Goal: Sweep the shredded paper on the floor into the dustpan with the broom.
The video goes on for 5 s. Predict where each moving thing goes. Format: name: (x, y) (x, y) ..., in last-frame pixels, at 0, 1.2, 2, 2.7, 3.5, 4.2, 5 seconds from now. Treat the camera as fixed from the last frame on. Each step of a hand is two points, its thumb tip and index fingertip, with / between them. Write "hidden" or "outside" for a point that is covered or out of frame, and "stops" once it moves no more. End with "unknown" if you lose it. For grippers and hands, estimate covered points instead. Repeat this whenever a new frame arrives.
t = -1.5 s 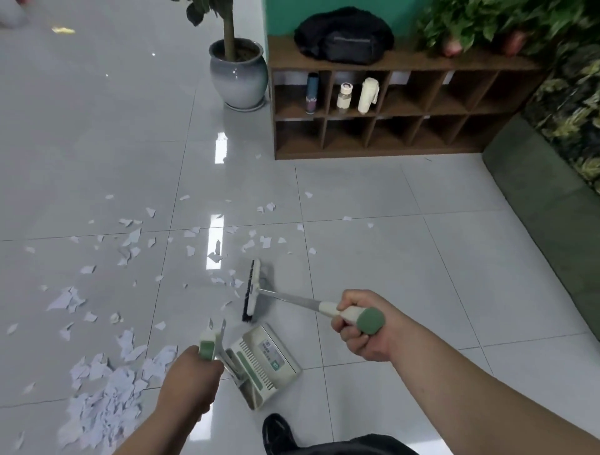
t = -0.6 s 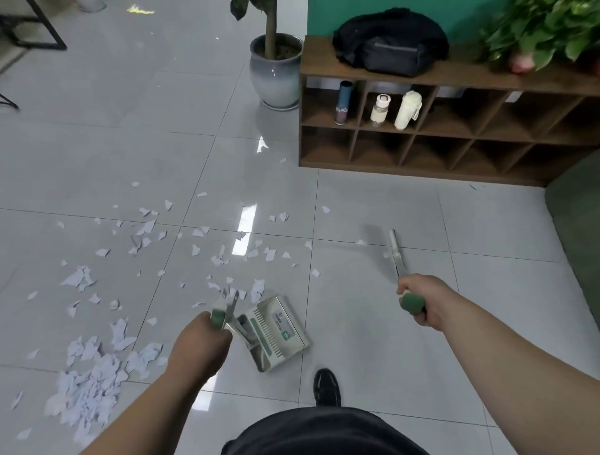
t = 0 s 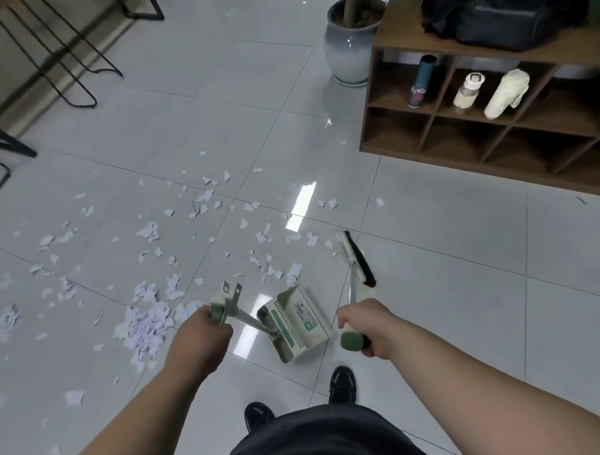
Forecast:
green and white broom: (352, 284) (292, 264) (82, 295) (249, 190) (315, 145) (189, 142) (157, 166)
long-handled dustpan: (291, 324) (212, 330) (87, 340) (192, 242) (266, 180) (200, 200) (114, 215)
shredded white paper: (150, 324) (150, 324) (9, 323) (154, 315) stops
left hand: (216, 331)/(223, 324) (140, 351)/(149, 342) (45, 363)/(50, 360) (155, 240)/(162, 242) (216, 183)/(222, 180) (158, 209)/(162, 208) (85, 232)/(85, 232)
right hand: (344, 327)/(345, 322) (294, 300)/(301, 296) (99, 311)/(100, 306) (252, 212)/(258, 212) (302, 170)/(304, 169) (208, 156)/(207, 154) (158, 188)/(163, 187)

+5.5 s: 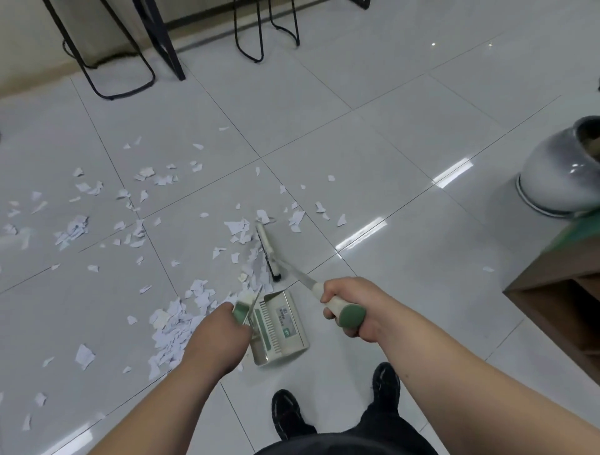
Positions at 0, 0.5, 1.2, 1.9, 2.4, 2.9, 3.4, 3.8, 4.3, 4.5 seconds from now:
green and white broom: (299, 275) (501, 238) outside (459, 178) (366, 171) (268, 175) (306, 117) (364, 81) (322, 98) (284, 118)
long-handled dustpan: (275, 327) (425, 273) (528, 255) (419, 226) (312, 217) (272, 223) (302, 175) (327, 136) (320, 146) (310, 159)
shredded white paper: (186, 319) (212, 301) (212, 301) (212, 301) (212, 301) (186, 305) (191, 316) stops
left hand: (237, 328)/(238, 328) (394, 261)/(396, 262) (478, 228)/(479, 226) (373, 217)/(373, 215) (287, 222)/(288, 221) (250, 232)/(250, 230) (271, 181)/(273, 180) (292, 144)/(295, 142) (286, 161)/(288, 160) (284, 181)/(283, 179)
right hand: (325, 303)/(322, 297) (510, 271)/(506, 269) (595, 270)/(598, 269) (497, 191)/(489, 194) (364, 198)/(366, 195) (280, 191)/(278, 190) (324, 134)/(322, 139) (368, 104)/(368, 104) (326, 120)/(326, 119) (300, 126)/(296, 127)

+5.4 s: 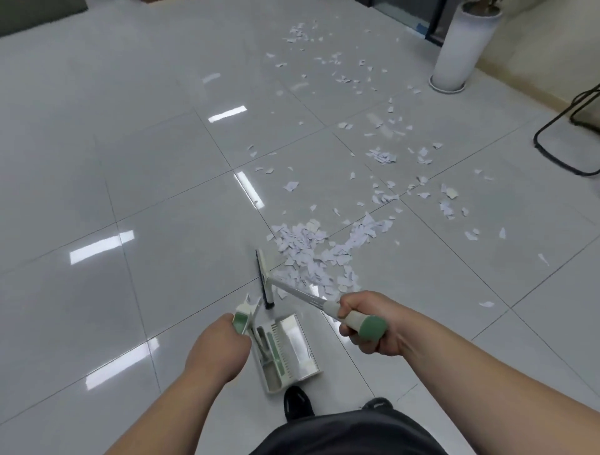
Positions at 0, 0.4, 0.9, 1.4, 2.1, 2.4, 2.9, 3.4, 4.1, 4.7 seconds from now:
green and white broom: (305, 296) (268, 303) (328, 246) (407, 191) (338, 195) (360, 191) (403, 206) (383, 335) (468, 257) (499, 160)
long-handled dustpan: (281, 352) (245, 352) (283, 313) (347, 263) (351, 265) (354, 271) (365, 315) (374, 435) (422, 350) (457, 249)
shredded white paper: (314, 251) (314, 251) (321, 222) (407, 171) (419, 157) (419, 157) (394, 193) (388, 217) (388, 217) (417, 188)
left hand: (233, 339)/(243, 334) (205, 345)/(209, 344) (245, 299)/(247, 301) (300, 264)/(301, 261) (304, 281)/(304, 277) (312, 288)/(311, 282) (312, 346)/(308, 332) outside (379, 358)/(383, 358) (413, 264)/(406, 258)
right hand: (341, 318)/(338, 315) (304, 313)/(304, 314) (355, 249)/(356, 252) (421, 200)/(419, 201) (360, 193)/(358, 198) (377, 189)/(378, 193) (415, 212)/(413, 213) (422, 319)/(420, 325) (503, 244)/(500, 252) (519, 168)/(510, 169)

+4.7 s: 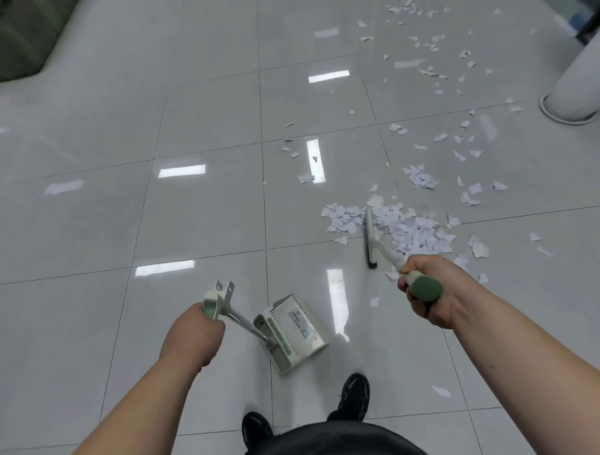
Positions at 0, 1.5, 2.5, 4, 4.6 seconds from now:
green and white broom: (388, 255) (255, 143) (305, 89) (263, 37) (303, 59)
long-handled dustpan: (288, 333) (207, 190) (264, 115) (249, 68) (252, 66)
shredded white paper: (403, 232) (413, 222) stops
left hand: (207, 329)/(218, 317) (166, 184)/(173, 183) (217, 107)/(222, 107) (215, 57)/(218, 59) (231, 48)/(232, 48)
right hand: (400, 276)/(401, 270) (272, 152)/(273, 158) (318, 96)/(317, 103) (274, 42)/(272, 48) (314, 66)/(312, 72)

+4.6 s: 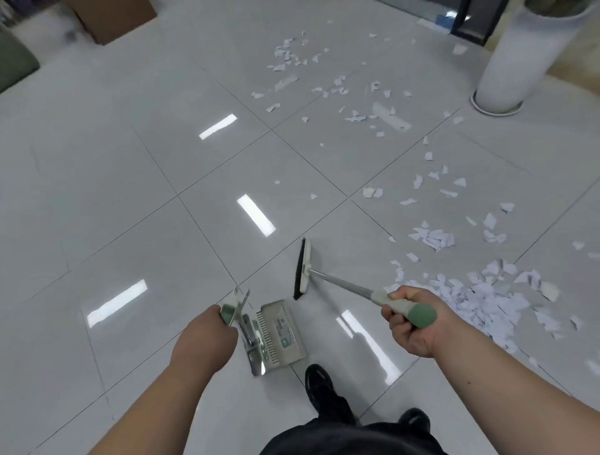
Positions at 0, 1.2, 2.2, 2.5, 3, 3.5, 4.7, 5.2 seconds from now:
green and white broom: (350, 286) outside (544, 378) (491, 280) (498, 271) (464, 323) (524, 280) outside
long-handled dustpan: (272, 338) (577, 417) (445, 304) (395, 269) (375, 252) (370, 273) (416, 260) outside
shredded white paper: (483, 300) (483, 300) (483, 300) (507, 247) (452, 216) stops
left hand: (220, 330)/(224, 330) (501, 340)/(504, 339) (410, 244)/(413, 246) (369, 228)/(371, 229) (354, 222)/(351, 223) (331, 224)/(337, 225) (394, 232)/(395, 233) outside
right hand: (386, 301)/(381, 305) outside (484, 368)/(489, 370) (456, 283)/(462, 284) (494, 296)/(493, 295) (403, 308)/(406, 298) (521, 301)/(522, 298) outside

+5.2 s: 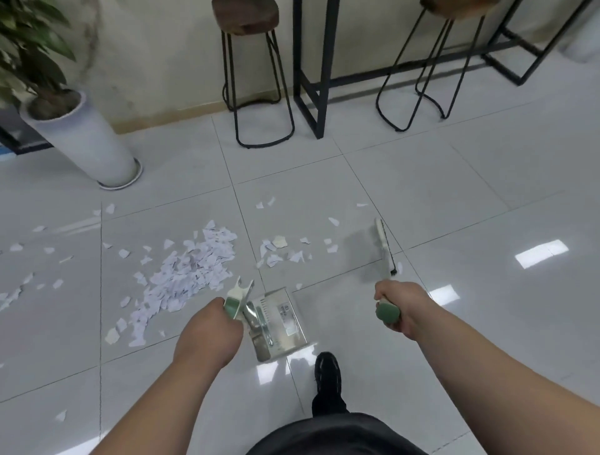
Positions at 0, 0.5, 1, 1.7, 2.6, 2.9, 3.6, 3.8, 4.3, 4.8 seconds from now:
green and white broom: (386, 266) (394, 253) (265, 243) (260, 217) (188, 205) (274, 172) (371, 146) (343, 139) (244, 129) (230, 123)
long-handled dustpan: (275, 325) (328, 291) (261, 302) (183, 285) (144, 250) (198, 212) (309, 170) (299, 173) (237, 186) (174, 193)
shredded white paper: (186, 274) (186, 274) (205, 231) (172, 271) stops
left hand: (226, 322)/(229, 321) (262, 285)/(266, 284) (203, 307)/(207, 307) (134, 295)/(135, 294) (114, 255)/(113, 255) (175, 212)/(174, 209) (266, 170)/(269, 168) (256, 171)/(258, 171) (189, 191)/(191, 192) (126, 208)/(130, 208)
right hand: (377, 299)/(376, 296) (376, 286)/(380, 284) (278, 267)/(278, 264) (260, 244)/(264, 240) (207, 218)/(208, 218) (285, 193)/(287, 191) (366, 168)/(365, 168) (335, 164)/(331, 162) (257, 136)/(260, 137) (233, 147)/(235, 144)

